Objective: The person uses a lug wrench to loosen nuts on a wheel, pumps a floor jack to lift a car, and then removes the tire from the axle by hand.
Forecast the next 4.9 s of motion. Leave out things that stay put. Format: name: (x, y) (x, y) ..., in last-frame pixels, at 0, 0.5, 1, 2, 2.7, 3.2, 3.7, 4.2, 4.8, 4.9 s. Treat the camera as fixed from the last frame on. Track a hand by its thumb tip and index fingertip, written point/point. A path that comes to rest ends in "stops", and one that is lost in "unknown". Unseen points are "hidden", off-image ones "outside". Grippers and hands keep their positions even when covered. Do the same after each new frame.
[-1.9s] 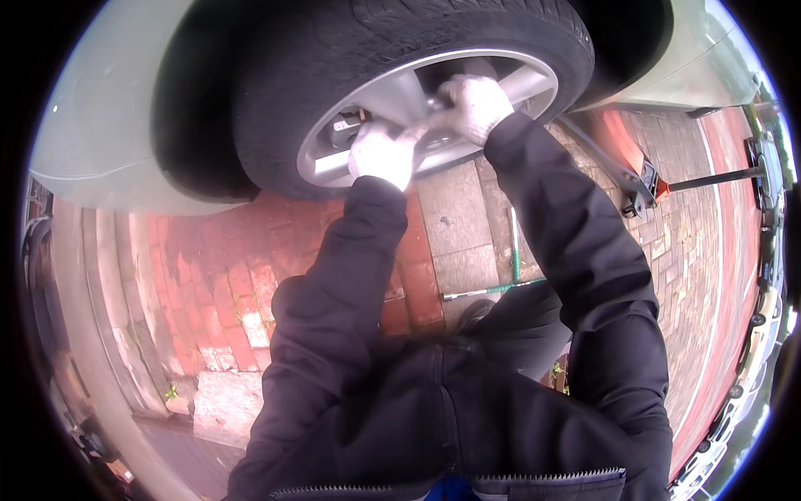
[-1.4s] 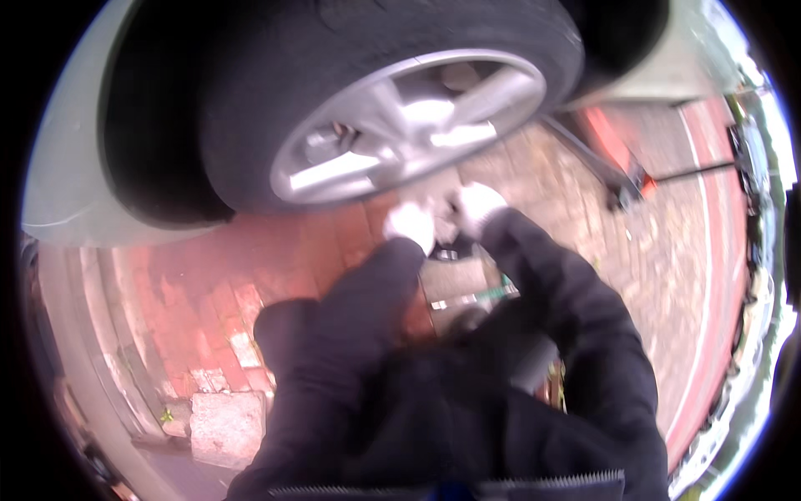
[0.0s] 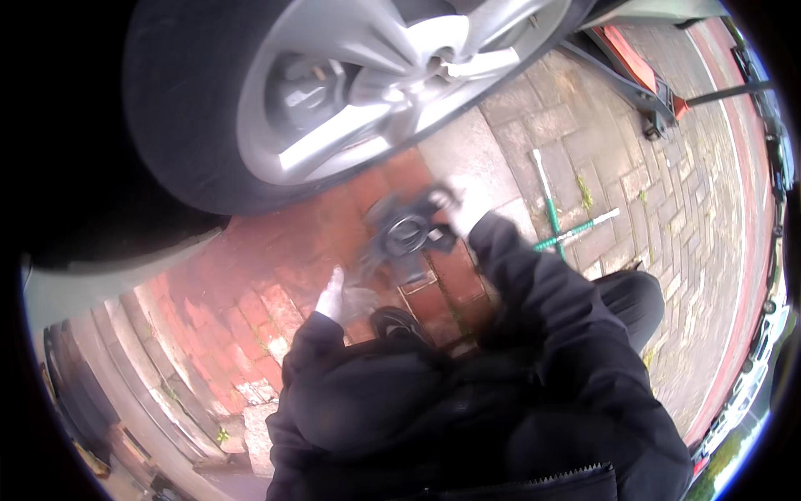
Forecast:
star-shaped wheel center cap: (404, 233) (294, 300) (275, 301) (257, 337) stops
green cross lug wrench: (557, 239) (557, 239) (557, 239) (568, 232) (607, 236) (581, 243) (564, 233) (559, 247) (556, 219) (544, 215)
left hand: (345, 269)/(367, 282) (277, 326)/(279, 310) (263, 344)/(265, 324) (220, 334)/(231, 319) (515, 261)/(520, 214) (492, 278)/(471, 277) (535, 302)/(530, 311) (476, 290)/(468, 262) (452, 293)/(433, 284) (437, 286)/(418, 279)
right hand: (437, 196)/(437, 189) (335, 282)/(321, 270) (357, 290)/(331, 283) (564, 245)/(565, 246) (605, 249)/(604, 248) (586, 226)/(587, 225) (572, 232)/(545, 240) (530, 227)/(525, 254) (524, 194)/(523, 221) (520, 197)/(521, 223)

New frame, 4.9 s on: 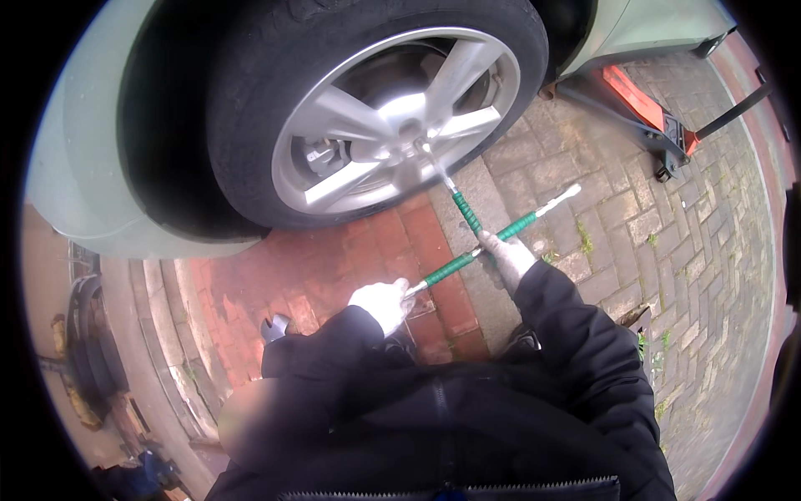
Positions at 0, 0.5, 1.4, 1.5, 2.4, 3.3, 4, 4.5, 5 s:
green cross lug wrench: (487, 244) (465, 240) (448, 214) (468, 244) (503, 209) (479, 264) (480, 203) (419, 201) (428, 208)
left hand: (411, 301)/(398, 295) (421, 279)/(415, 277) (493, 249)/(489, 251) (479, 277)/(471, 279) (418, 280)/(405, 279) (470, 307)/(467, 304) (365, 296)/(362, 292) (375, 266)/(372, 263) (390, 266)/(382, 263)
right hand: (484, 232)/(486, 255) (584, 170)/(552, 182) (452, 206)/(458, 218) (545, 189)/(535, 218) (607, 142)/(602, 153) (643, 116)/(634, 148) (583, 137)/(582, 148) (587, 126)/(587, 140) (603, 123)/(602, 130)

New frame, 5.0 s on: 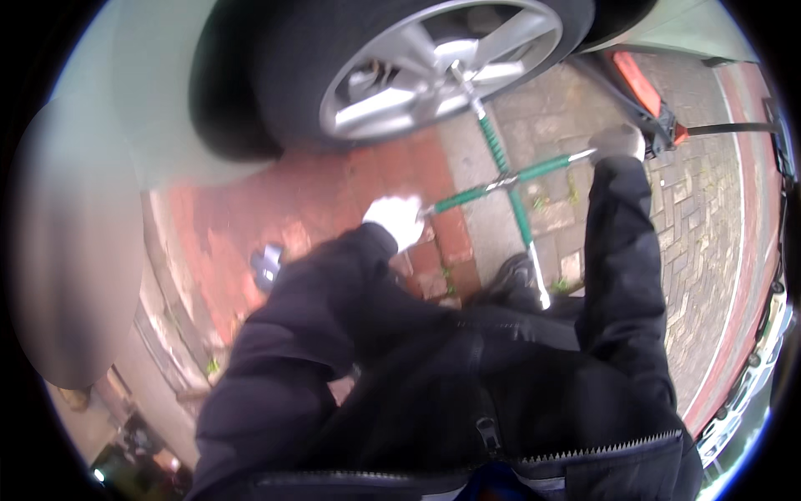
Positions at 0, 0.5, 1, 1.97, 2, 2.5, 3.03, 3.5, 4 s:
green cross lug wrench: (507, 180) (509, 199) (472, 198) (438, 179) (431, 180) (424, 163) (465, 192) (439, 179) (445, 207)
left hand: (415, 218)/(406, 214) (454, 231)/(450, 232) (393, 248)/(386, 249) (389, 238)/(383, 235) (390, 237)/(385, 234) (459, 236)/(456, 236) (387, 237)/(382, 238) (404, 226)/(399, 221) (475, 222)/(467, 222)
right hand: (618, 119)/(617, 125) (650, 121)/(639, 147) (597, 123)/(596, 142) (589, 130)/(587, 145) (590, 129)/(588, 145) (596, 116)/(583, 135) (575, 135)/(570, 145) (581, 135)/(574, 142) (538, 171)/(519, 189)

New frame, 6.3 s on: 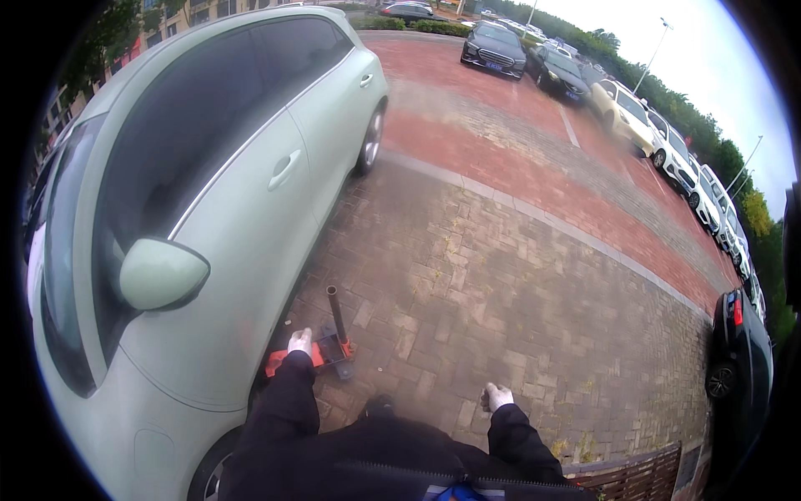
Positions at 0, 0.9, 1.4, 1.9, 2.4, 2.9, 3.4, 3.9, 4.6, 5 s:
orange floor jack with black handle: (320, 356) (296, 345) (321, 367) (311, 370) (300, 366) (332, 366) (304, 378) (320, 376) stops
left hand: (306, 332)/(306, 336) (330, 279)/(335, 279) (434, 288)/(434, 290) (442, 298)/(444, 299) (449, 310)/(451, 309) (457, 323)/(457, 322) (451, 330)/(453, 329) (456, 314)/(457, 313) stops
right hand: (490, 386)/(487, 394) (323, 291)/(327, 303) (418, 314)/(416, 309) (433, 314)/(432, 311) (437, 331)/(434, 327) (436, 325)/(434, 324) (444, 338)/(438, 336) (440, 328)/(440, 325) stops

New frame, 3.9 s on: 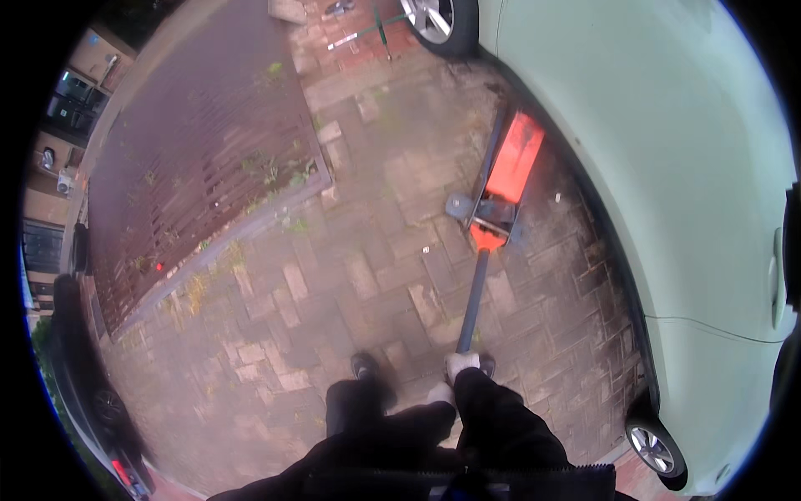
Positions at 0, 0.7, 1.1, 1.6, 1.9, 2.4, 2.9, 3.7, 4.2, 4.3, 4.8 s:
orange floor jack with black handle: (503, 190) (504, 185) (505, 187) (508, 182) (506, 185) (511, 183) (509, 179) (517, 179) stops
left hand: (447, 388)/(446, 390) (440, 378)/(439, 380) (446, 380)/(443, 384) (435, 371)/(432, 375) (455, 383)/(448, 387) (448, 379)/(443, 385) (358, 350)/(364, 351) (195, 134)/(194, 138) outside outside outside
right hand: (451, 356)/(453, 359) (448, 355)/(450, 358) (447, 358)/(452, 359) (435, 349)/(441, 348) (454, 352)/(454, 357) (436, 351)/(442, 352) (545, 301)/(550, 295) (324, 57)/(344, 63) outside outside (293, 51)/(291, 56)

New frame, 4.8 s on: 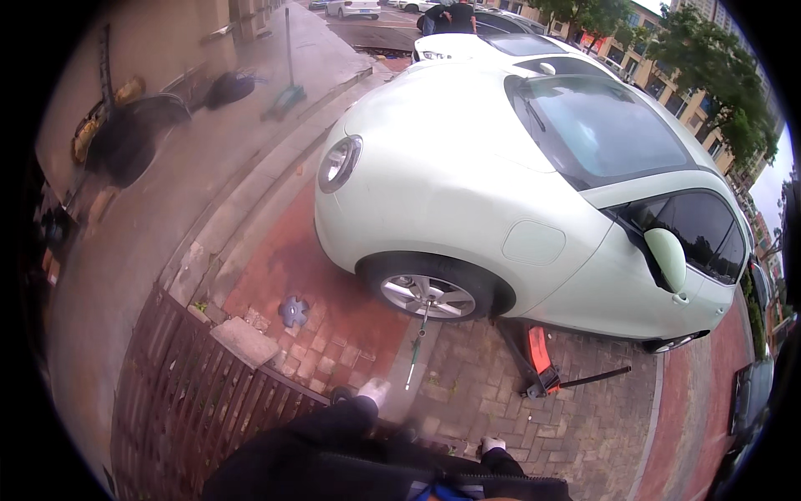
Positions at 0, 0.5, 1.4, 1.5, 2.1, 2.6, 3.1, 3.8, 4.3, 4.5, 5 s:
green cross lug wrench: (417, 343) (417, 343) (417, 341) (417, 344) (418, 342) (418, 340) (417, 342) (415, 343) (412, 356) stops
metal lug bolt: hidden hidden (430, 298) (430, 305) (428, 301) (428, 300) (428, 301) (427, 301) (422, 310) (412, 338) (422, 360)
left hand: (385, 384)/(382, 384) (380, 398)/(374, 400) (412, 377)/(412, 380) (413, 379)/(414, 380) (418, 379)/(421, 379) (415, 379)/(415, 380) (414, 380)/(414, 382) (412, 380)/(413, 384) (412, 400)/(411, 404) (413, 408)/(413, 409) (413, 397)/(412, 398)
right hand: (482, 440)/(482, 442) (418, 421)/(419, 424) (449, 349)/(438, 342) (447, 344)/(446, 342) (409, 361)/(415, 360) (410, 359)/(420, 362) (409, 354)/(413, 356) (413, 346)/(412, 348) (409, 361)/(409, 366) (407, 375)/(406, 380) (409, 368)/(407, 373)

